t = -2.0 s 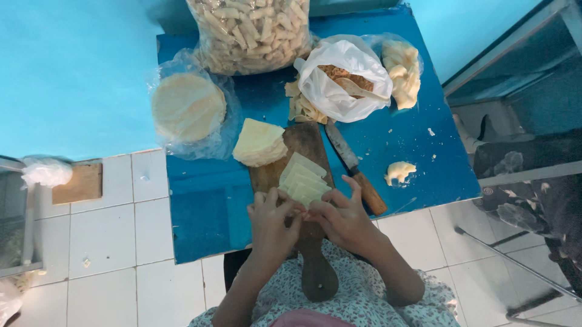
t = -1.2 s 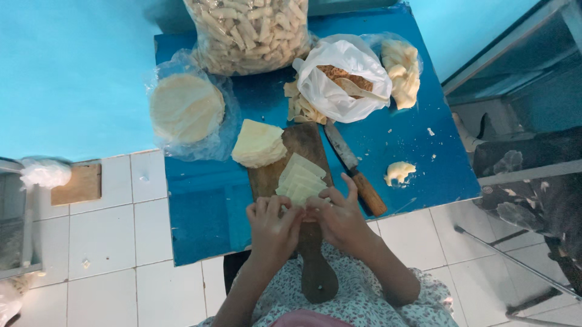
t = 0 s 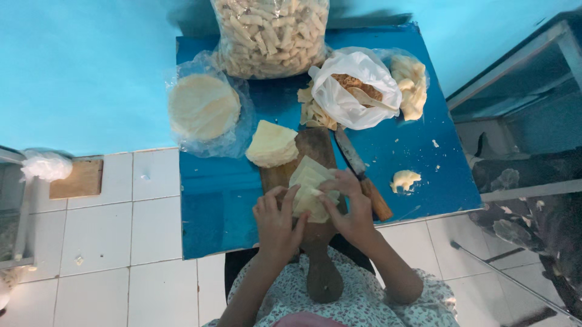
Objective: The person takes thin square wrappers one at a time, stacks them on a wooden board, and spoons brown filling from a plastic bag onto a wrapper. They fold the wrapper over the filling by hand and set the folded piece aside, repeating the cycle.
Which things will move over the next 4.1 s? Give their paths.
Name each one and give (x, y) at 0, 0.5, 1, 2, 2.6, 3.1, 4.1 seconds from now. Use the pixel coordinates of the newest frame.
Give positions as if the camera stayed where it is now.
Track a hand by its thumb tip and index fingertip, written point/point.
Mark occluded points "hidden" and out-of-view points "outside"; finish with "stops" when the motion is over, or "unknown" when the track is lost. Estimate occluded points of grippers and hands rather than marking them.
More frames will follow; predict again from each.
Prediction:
white plastic spoon: (371, 101) (371, 101) (371, 101) (370, 96) (373, 95) (354, 141) (327, 214)
thin square wrapper: (318, 193) (325, 178) hidden hidden hidden hidden hidden
left hand: (307, 213)/(296, 185) (309, 213)/(299, 186) (308, 209)/(299, 184) (306, 210)/(297, 188) (305, 214)/(293, 201) (300, 210)/(298, 198) (298, 212)/(293, 193)
right hand: (321, 198)/(331, 177) (331, 172)/(328, 141) outside (374, 101)/(383, 82) (388, 92)/(403, 81) (377, 141)/(389, 124) (349, 225)/(352, 226)

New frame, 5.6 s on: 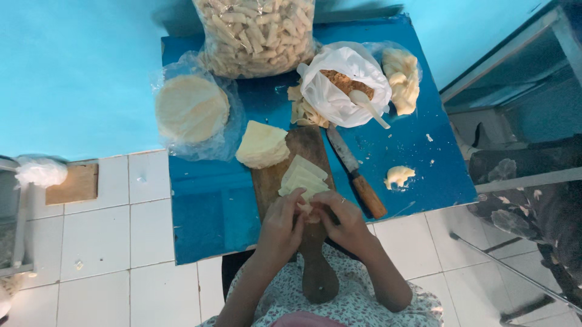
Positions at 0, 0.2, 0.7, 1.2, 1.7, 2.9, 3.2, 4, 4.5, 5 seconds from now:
left hand: (302, 216)/(302, 190) (302, 216)/(302, 190) (301, 218)/(302, 191) (301, 223)/(303, 192) (303, 219)/(304, 190) (304, 215)/(304, 196) (302, 210)/(303, 191) (299, 213)/(299, 208) (296, 209)/(296, 200) (294, 210)/(296, 204)
right hand: (317, 211)/(317, 200) (315, 214)/(320, 200) (319, 225)/(322, 204) (320, 218)/(319, 200) (318, 223)/(317, 208) (314, 213)/(314, 197) (315, 211)/(315, 195) (316, 210)/(311, 186) (314, 207)/(308, 181) (312, 204)/(312, 192)

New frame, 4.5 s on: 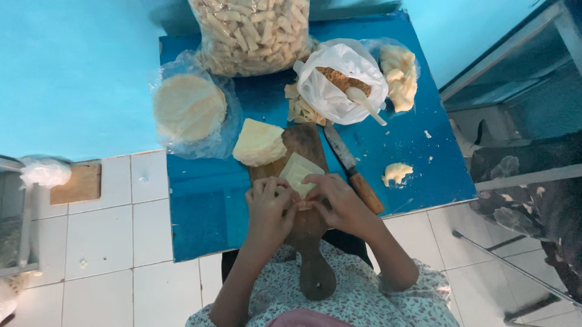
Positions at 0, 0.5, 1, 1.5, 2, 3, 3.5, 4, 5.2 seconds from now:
white plastic spoon: (365, 104) (365, 104) (365, 104) (365, 104) (365, 104) (365, 104) (365, 104) (365, 104) (369, 83)
thin square wrapper: (301, 197) (300, 197) (299, 194) (301, 194) (304, 193) (308, 179) (324, 146) hidden hidden
left hand: (296, 207)/(295, 198) (294, 208)/(295, 202) (295, 204)/(297, 197) (296, 203)/(296, 197) (294, 202)/(295, 195) (298, 198)/(289, 170) (302, 198)/(294, 169) (301, 197)/(293, 170) (297, 197)/(288, 172)
right hand: (313, 205)/(306, 179) (311, 202)/(310, 190) (313, 201)/(304, 187) (314, 202)/(309, 194) (312, 202)/(311, 198) (313, 182)/(323, 165) (333, 138)/(345, 113) outside (374, 81)/(375, 71)

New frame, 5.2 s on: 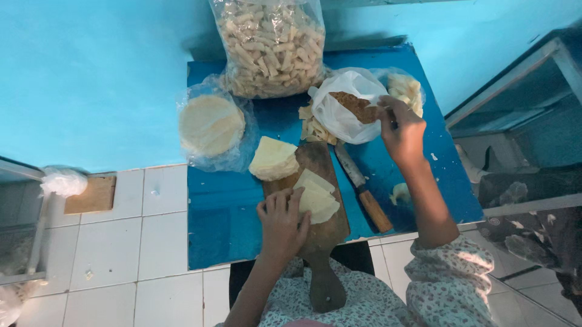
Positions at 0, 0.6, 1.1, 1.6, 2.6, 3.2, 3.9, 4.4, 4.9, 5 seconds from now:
white plastic spoon: (379, 108) (385, 112) (385, 117) (332, 197) (330, 205) (382, 113) (374, 128) stops
left hand: (308, 213)/(300, 189) (307, 220)/(291, 214) (306, 217)/(299, 208) (298, 217)/(290, 204) (297, 215)/(296, 205) (310, 218)/(309, 209) stops
right hand: (384, 107)/(384, 98) (402, 103)/(399, 96) (409, 108)/(410, 98) (346, 192)/(346, 179) (345, 209)/(343, 204) (392, 120)/(405, 94) (330, 212)/(338, 188) (321, 220)/(330, 201) (321, 228)/(329, 205) (326, 228)/(325, 210)

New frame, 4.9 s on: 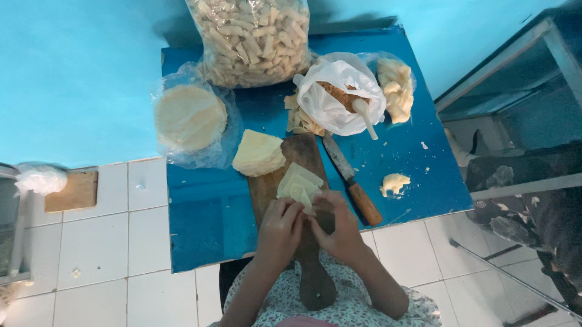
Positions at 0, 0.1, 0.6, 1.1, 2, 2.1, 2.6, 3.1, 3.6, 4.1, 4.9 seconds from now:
thin square wrapper: (305, 203) (304, 205) (304, 204) (303, 204) (300, 198) (299, 199) (299, 201) (299, 200) (298, 199) (296, 195) (293, 190)
left hand: (300, 216)/(301, 206) (300, 216)/(301, 206) (298, 227)/(302, 211) (295, 214)/(297, 208) (294, 217)/(298, 208) (293, 213)/(297, 204) (298, 215)/(297, 205) (295, 210)/(295, 204) (291, 207)/(292, 203) (291, 207)/(292, 200) (292, 204)/(283, 180)
right hand: (311, 221)/(319, 197) (316, 220)/(315, 203) (318, 222)/(314, 200) (314, 222)/(311, 203) (310, 210)/(310, 201) (311, 206)/(308, 192) (311, 211)/(310, 202) (309, 208)/(310, 198) (309, 205)/(306, 199) (307, 201)/(305, 198) (302, 208)/(299, 185)

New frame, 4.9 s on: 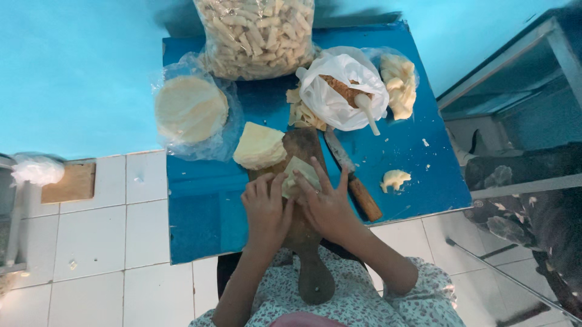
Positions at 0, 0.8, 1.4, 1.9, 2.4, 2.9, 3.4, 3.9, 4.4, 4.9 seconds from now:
white plastic spoon: (366, 113) (366, 113) (366, 113) (366, 113) (367, 110) (374, 95) (379, 100) (322, 174) (315, 184) (371, 88)
thin square wrapper: (294, 184) (301, 186) (300, 142) hidden hidden hidden hidden hidden hidden hidden
knife with wooden handle: (351, 175) (351, 175) (351, 175) (351, 175) (351, 175) (351, 175) (351, 175) (341, 146) (350, 173) (352, 179)
left hand: (292, 198)/(283, 174) (299, 199)/(291, 175) (274, 201)/(265, 183) (277, 201)/(271, 189) (291, 197)/(282, 191) (291, 187)/(278, 170) (291, 187)/(283, 186) (284, 191)/(279, 180) stops
right hand: (302, 203)/(299, 180) (312, 187)/(315, 151) (306, 154)/(321, 121) (349, 38)/(361, 14) (361, 132)/(369, 118) (377, 98)/(376, 90) (397, 88)/(400, 76) (337, 166)/(334, 154) (332, 188)/(324, 182) (384, 86)/(381, 77)

